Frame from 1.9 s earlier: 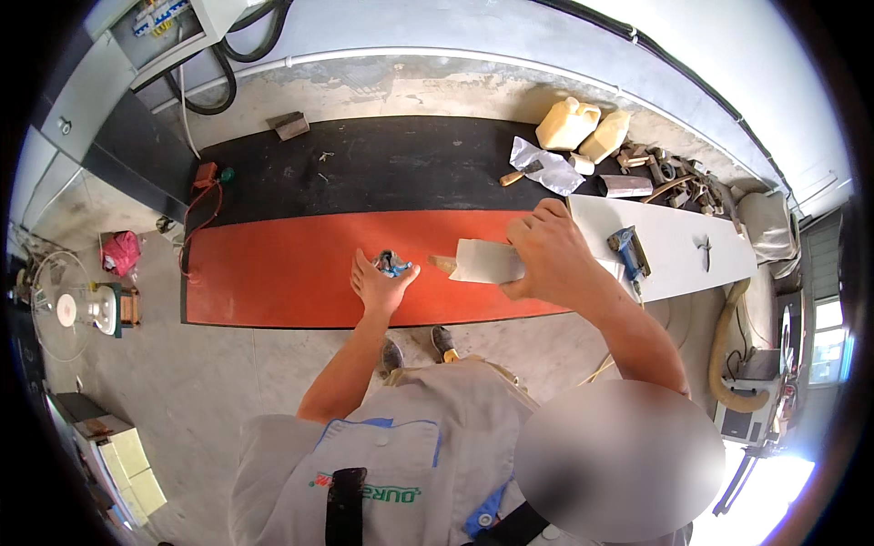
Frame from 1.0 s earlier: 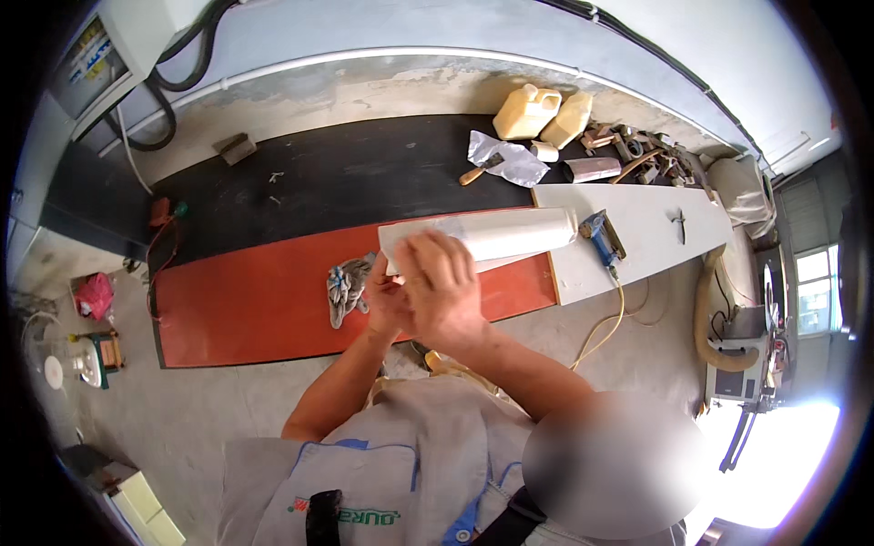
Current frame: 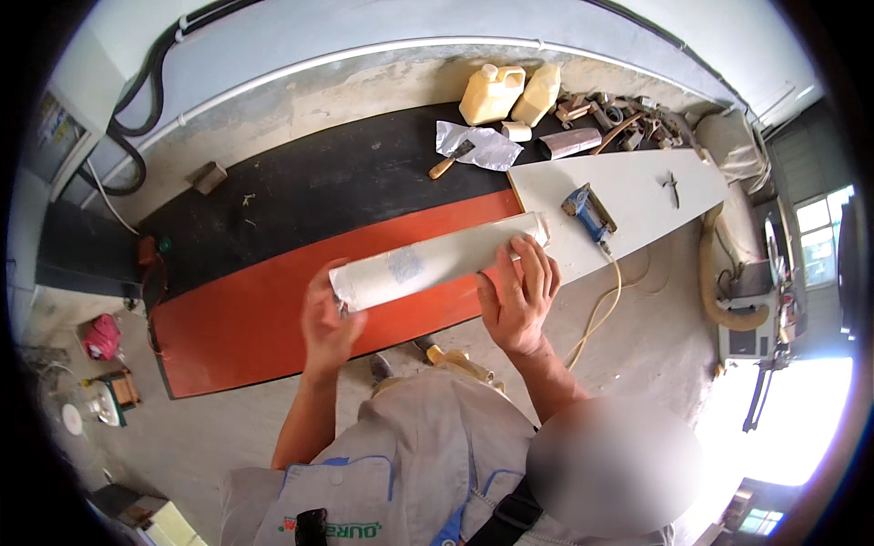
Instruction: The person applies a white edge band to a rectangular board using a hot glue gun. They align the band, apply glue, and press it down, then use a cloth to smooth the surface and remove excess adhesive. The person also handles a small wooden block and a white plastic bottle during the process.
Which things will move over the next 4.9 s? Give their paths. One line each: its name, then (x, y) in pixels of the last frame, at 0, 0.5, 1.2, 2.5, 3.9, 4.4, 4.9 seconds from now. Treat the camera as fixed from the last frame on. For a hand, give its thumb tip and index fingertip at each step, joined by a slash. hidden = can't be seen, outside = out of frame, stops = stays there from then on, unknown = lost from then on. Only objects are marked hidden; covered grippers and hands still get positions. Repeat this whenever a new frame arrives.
grey rectangular board with white edge band: (440, 261) (448, 285) (453, 300) (483, 278) (463, 278) (396, 193) (393, 234)
left hand: (356, 299)/(345, 277) (485, 280)/(472, 258) (492, 292)/(477, 288) (494, 272)/(466, 273) (484, 263)/(442, 270) (411, 235)/(394, 211) (439, 294)/(428, 284)
right hand: (482, 276)/(501, 249) (496, 287)/(524, 267) (507, 287)/(510, 255) (509, 264)/(506, 259) (505, 266)/(497, 245) (456, 216)/(444, 190) (461, 275)/(457, 267)

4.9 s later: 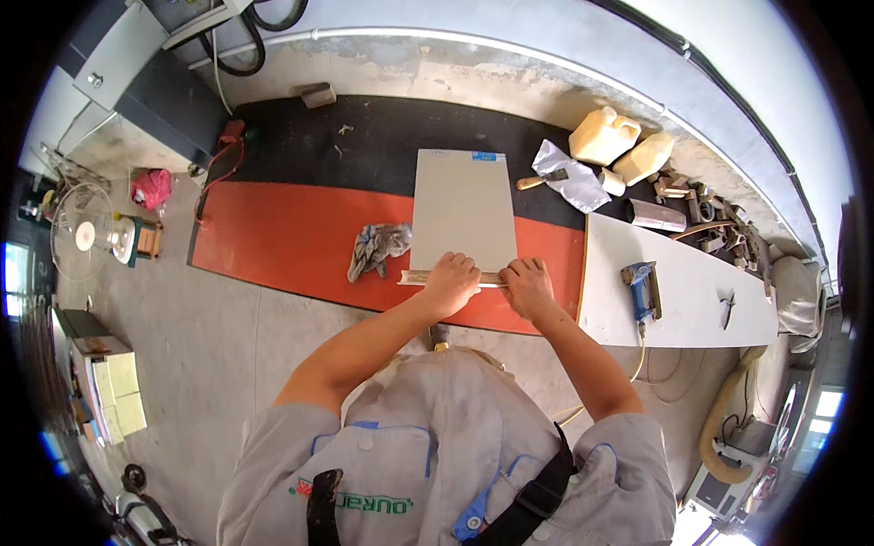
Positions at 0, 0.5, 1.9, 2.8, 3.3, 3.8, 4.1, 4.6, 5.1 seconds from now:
grey work gloves: (377, 248) (371, 255) (188, 432) (91, 352) (73, 317) (63, 292) (77, 305) (63, 286) (58, 281)
left hand: (476, 292)/(471, 278) (353, 264)/(349, 255) (188, 431)/(194, 432) (93, 356)/(95, 357) (99, 334)/(101, 338) (63, 294)/(65, 295) (77, 302)/(79, 305) (63, 285)/(64, 288) (61, 282)/(63, 285)
right hand: (504, 285)/(504, 276) (487, 303)/(489, 294) (179, 307)/(183, 300) (131, 277)/(136, 272) (82, 251)/(85, 248) (91, 250)/(94, 249) (77, 235)/(79, 233) (71, 241)/(72, 240) (62, 232)/(64, 230)

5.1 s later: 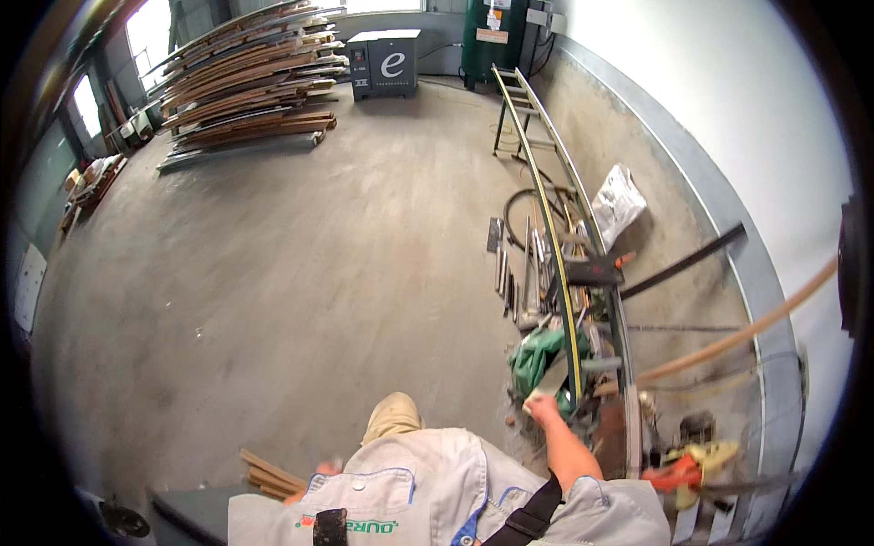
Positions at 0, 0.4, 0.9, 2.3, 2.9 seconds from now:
grey work gloves: (344, 418) (352, 316) (413, 167) hidden (464, 43)
left hand: (351, 458)/(344, 462) (364, 313)/(357, 322) (406, 170)/(404, 173) (438, 89)/(436, 91) (461, 44)/(462, 45)
right hand: (530, 408)/(534, 406) (511, 297)/(517, 301) (512, 228)/(518, 232) (502, 69)/(505, 71) (533, 38)/(537, 40)

